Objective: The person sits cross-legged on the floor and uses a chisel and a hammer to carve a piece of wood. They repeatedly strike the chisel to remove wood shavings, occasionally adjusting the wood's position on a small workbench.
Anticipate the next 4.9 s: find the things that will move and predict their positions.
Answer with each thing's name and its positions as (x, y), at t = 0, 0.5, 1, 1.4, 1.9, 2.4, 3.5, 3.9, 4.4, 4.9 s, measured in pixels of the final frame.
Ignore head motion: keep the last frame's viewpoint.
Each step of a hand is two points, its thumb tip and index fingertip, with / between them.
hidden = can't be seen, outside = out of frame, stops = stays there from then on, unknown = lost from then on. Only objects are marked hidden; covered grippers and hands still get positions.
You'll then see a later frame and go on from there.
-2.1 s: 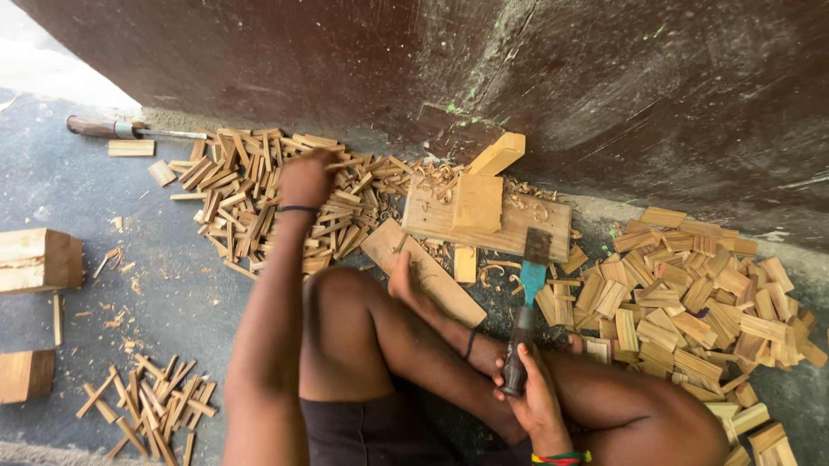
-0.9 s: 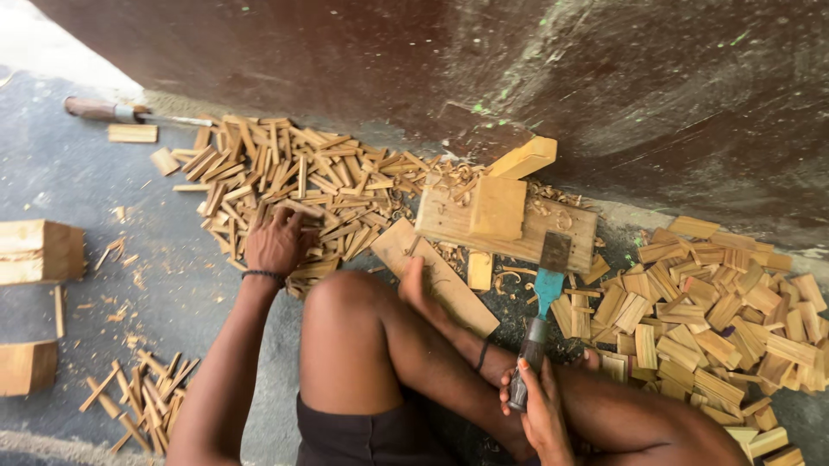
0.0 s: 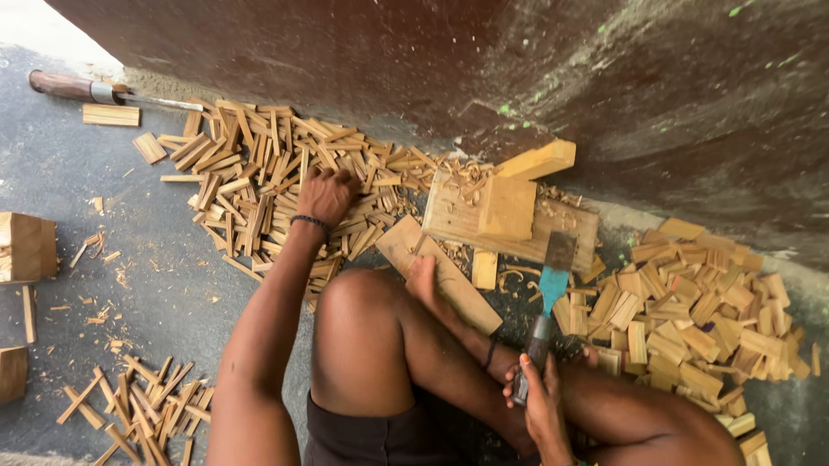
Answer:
chisel with teal blade and dark handle: (544, 316) (540, 317) (541, 323) (539, 319) (543, 322) (558, 326) (532, 320) (527, 318) (515, 292) (526, 289)
small thin wooden stick: hidden (316, 202) (473, 209) (505, 197) (511, 197) (523, 204) stops
left hand: (356, 195)/(357, 188) (329, 199)/(324, 196) (469, 225)/(456, 221) (517, 212)/(489, 200) (517, 197)/(489, 202) (584, 305)/(572, 278) (580, 312)/(555, 304) (580, 304)/(556, 301) (559, 283)/(542, 281) (578, 276)/(565, 267)
right hand: (525, 357)/(526, 355) (521, 357)/(521, 354) (520, 363)/(518, 357) (520, 358)/(517, 351) (523, 364)/(523, 349) (553, 377)/(568, 345) (551, 366)/(542, 335) (536, 366)/(535, 336) (523, 337)/(526, 310) (539, 330)/(538, 303)

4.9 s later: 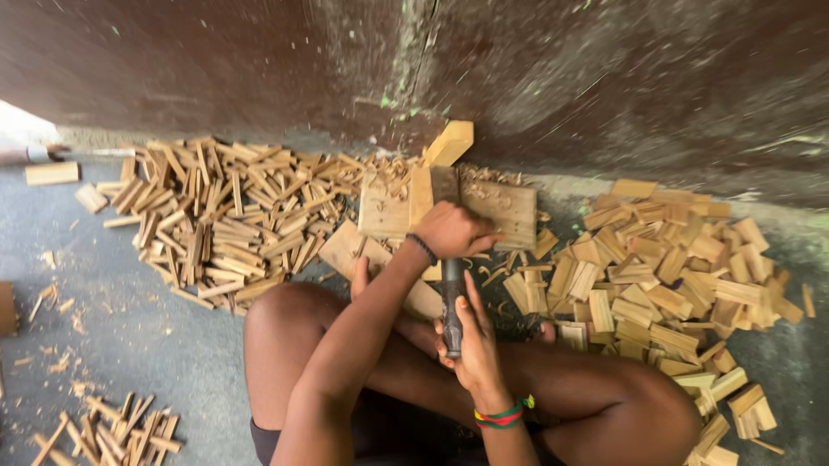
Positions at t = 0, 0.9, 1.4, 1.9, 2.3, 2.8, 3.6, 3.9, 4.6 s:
chisel with teal blade and dark handle: (451, 263) (457, 300) (454, 297) (450, 275) (448, 258) (475, 302) (456, 296) (450, 288) (500, 282)
left hand: (498, 242)/(488, 235) (499, 275)/(484, 270) (495, 266)/(474, 268) (495, 249)/(477, 248) (498, 228)/(485, 224) (521, 277)/(507, 270) (495, 268)/(471, 269) (490, 260)/(462, 262) (445, 233)/(438, 210)
right hand: (463, 301)/(467, 275) (466, 345)/(474, 312) (460, 340)/(471, 307) (446, 315)/(466, 286) (454, 290)/(462, 264) (483, 345)/(492, 310) (463, 341)/(473, 309) (451, 330)/(466, 297) (498, 326)/(509, 297)

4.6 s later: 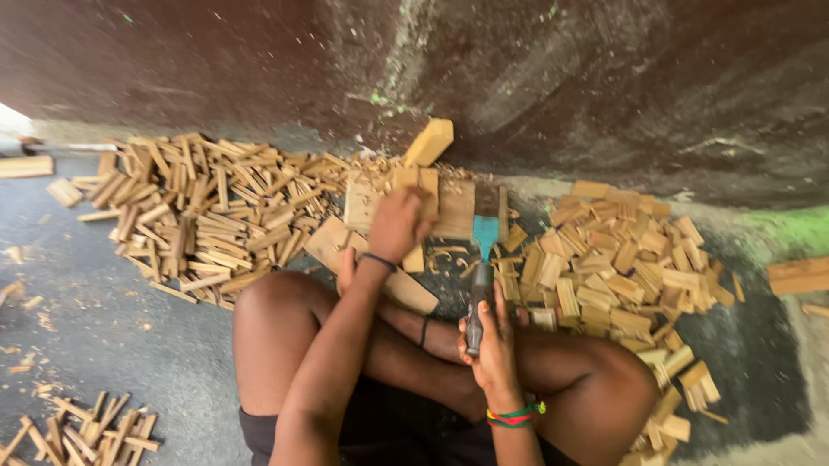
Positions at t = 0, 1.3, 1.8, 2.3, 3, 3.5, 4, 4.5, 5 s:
chisel with teal blade and dark handle: (483, 267) (463, 277) (465, 279) (438, 283) (437, 283) (436, 280) (434, 275) (434, 243) (475, 266)
left hand: (433, 221)/(427, 200) (420, 194)/(414, 163) (434, 196)/(415, 160) (474, 256)/(455, 254) (471, 253)/(457, 252) (469, 246)/(451, 249) (469, 250)/(446, 246) (470, 217)/(454, 218) (518, 250)/(498, 240)
right hand: (483, 306)/(492, 282) (462, 311)/(475, 288) (466, 318)/(480, 293) (446, 325)/(453, 297) (445, 324)/(451, 297) (444, 321)/(451, 295) (440, 314)/(448, 289) (437, 282)/(447, 258) (482, 308)/(484, 280)

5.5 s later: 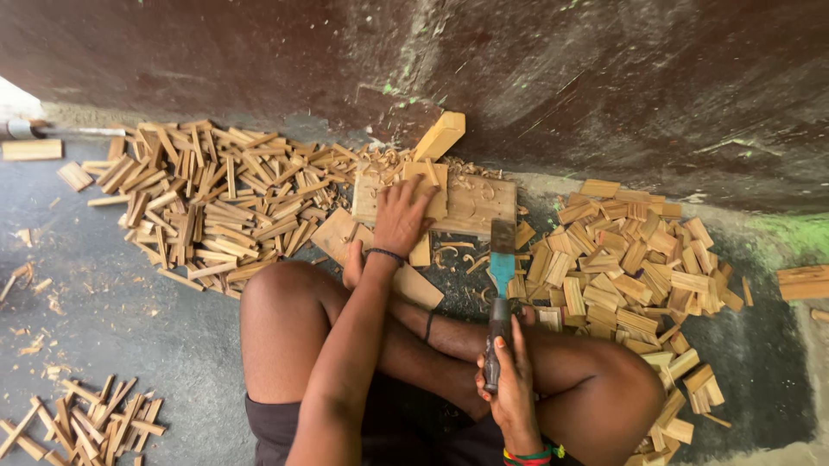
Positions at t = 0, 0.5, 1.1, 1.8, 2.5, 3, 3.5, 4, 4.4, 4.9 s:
chisel with teal blade and dark handle: (501, 300) (533, 348) outside (566, 369) (518, 336) (483, 318) (470, 320) stops
left hand: (432, 223)/(430, 183) (420, 257)/(403, 216) (349, 465)/(309, 458) (316, 338)/(316, 315) (172, 359)/(166, 357) (439, 219)/(429, 167) (432, 226)/(429, 182) (432, 227)/(428, 188) (425, 225)/(421, 188) (435, 201)/(410, 165)
right hand: (499, 337)/(510, 314) (524, 396)/(538, 361) outside (526, 420)/(537, 398) (480, 391)/(488, 375) (462, 366)/(468, 352) (450, 363)/(456, 350) stops

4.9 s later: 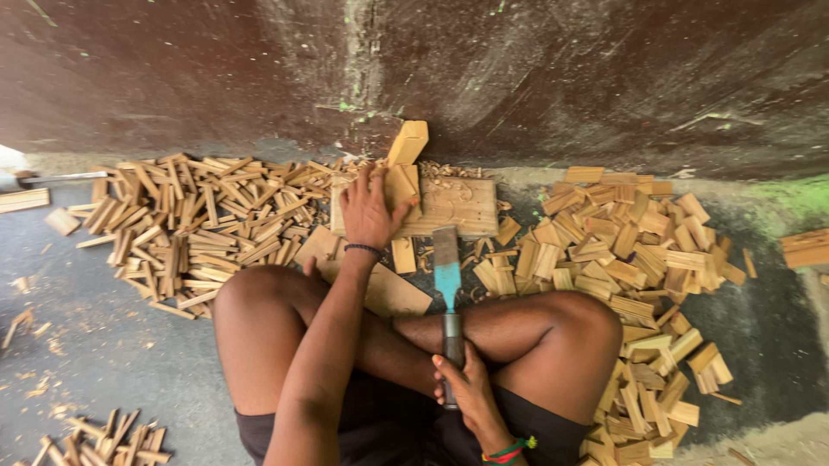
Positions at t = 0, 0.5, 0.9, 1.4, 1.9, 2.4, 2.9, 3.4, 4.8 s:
chisel with teal blade and dark handle: (451, 315) (447, 317) (444, 317) (441, 319) (442, 316) (448, 318) (433, 285) stops
small thin wooden stick: (408, 184) (404, 184) (396, 180) (397, 180) (398, 176) (398, 182) (390, 181) stops
left hand: (410, 200)/(381, 167) (408, 202)/(390, 161) (396, 200)/(397, 187) (401, 205)/(402, 191) (396, 201)/(400, 190) (396, 201)/(394, 168) (467, 259)/(455, 247) (459, 255)/(445, 255) (455, 249)/(436, 252)
right hand: (435, 358)/(442, 347) (432, 359)/(441, 347) (427, 364)/(439, 349) (427, 363)/(437, 350) (428, 359)/(438, 348) (438, 359)/(442, 351) (431, 330)/(452, 291) (440, 320)/(447, 290) (444, 314)/(444, 289)

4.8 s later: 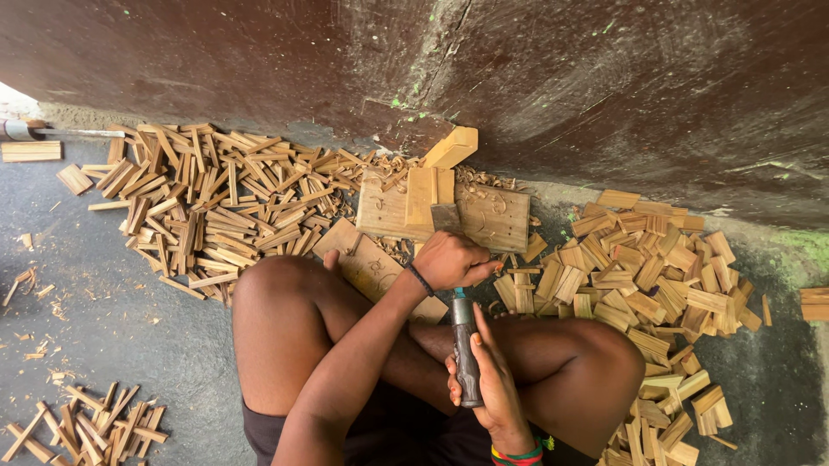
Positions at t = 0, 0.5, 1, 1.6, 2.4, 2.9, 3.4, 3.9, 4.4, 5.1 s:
chisel with teal blade and dark handle: (461, 302) (461, 300) (459, 299) (460, 298) (459, 298) (455, 300) (449, 292) (451, 275) (454, 273) (473, 313)
left hand: (496, 268)/(474, 267) (495, 265)/(475, 265) (495, 267)/(477, 266) (495, 263)/(474, 264) (494, 262)/(476, 263) (492, 261)/(472, 261) (488, 258)/(463, 256) (487, 241)/(475, 236) (496, 250)/(482, 241) (506, 289)/(496, 279)
right hand: (478, 336)/(476, 305) (477, 334)/(475, 304) (473, 336)/(474, 304) (478, 332)/(473, 302) (475, 333)/(473, 303) (466, 334)/(469, 305) (452, 327)/(462, 299) (450, 306)/(461, 278) (462, 306)/(463, 277) (477, 351)/(484, 316)

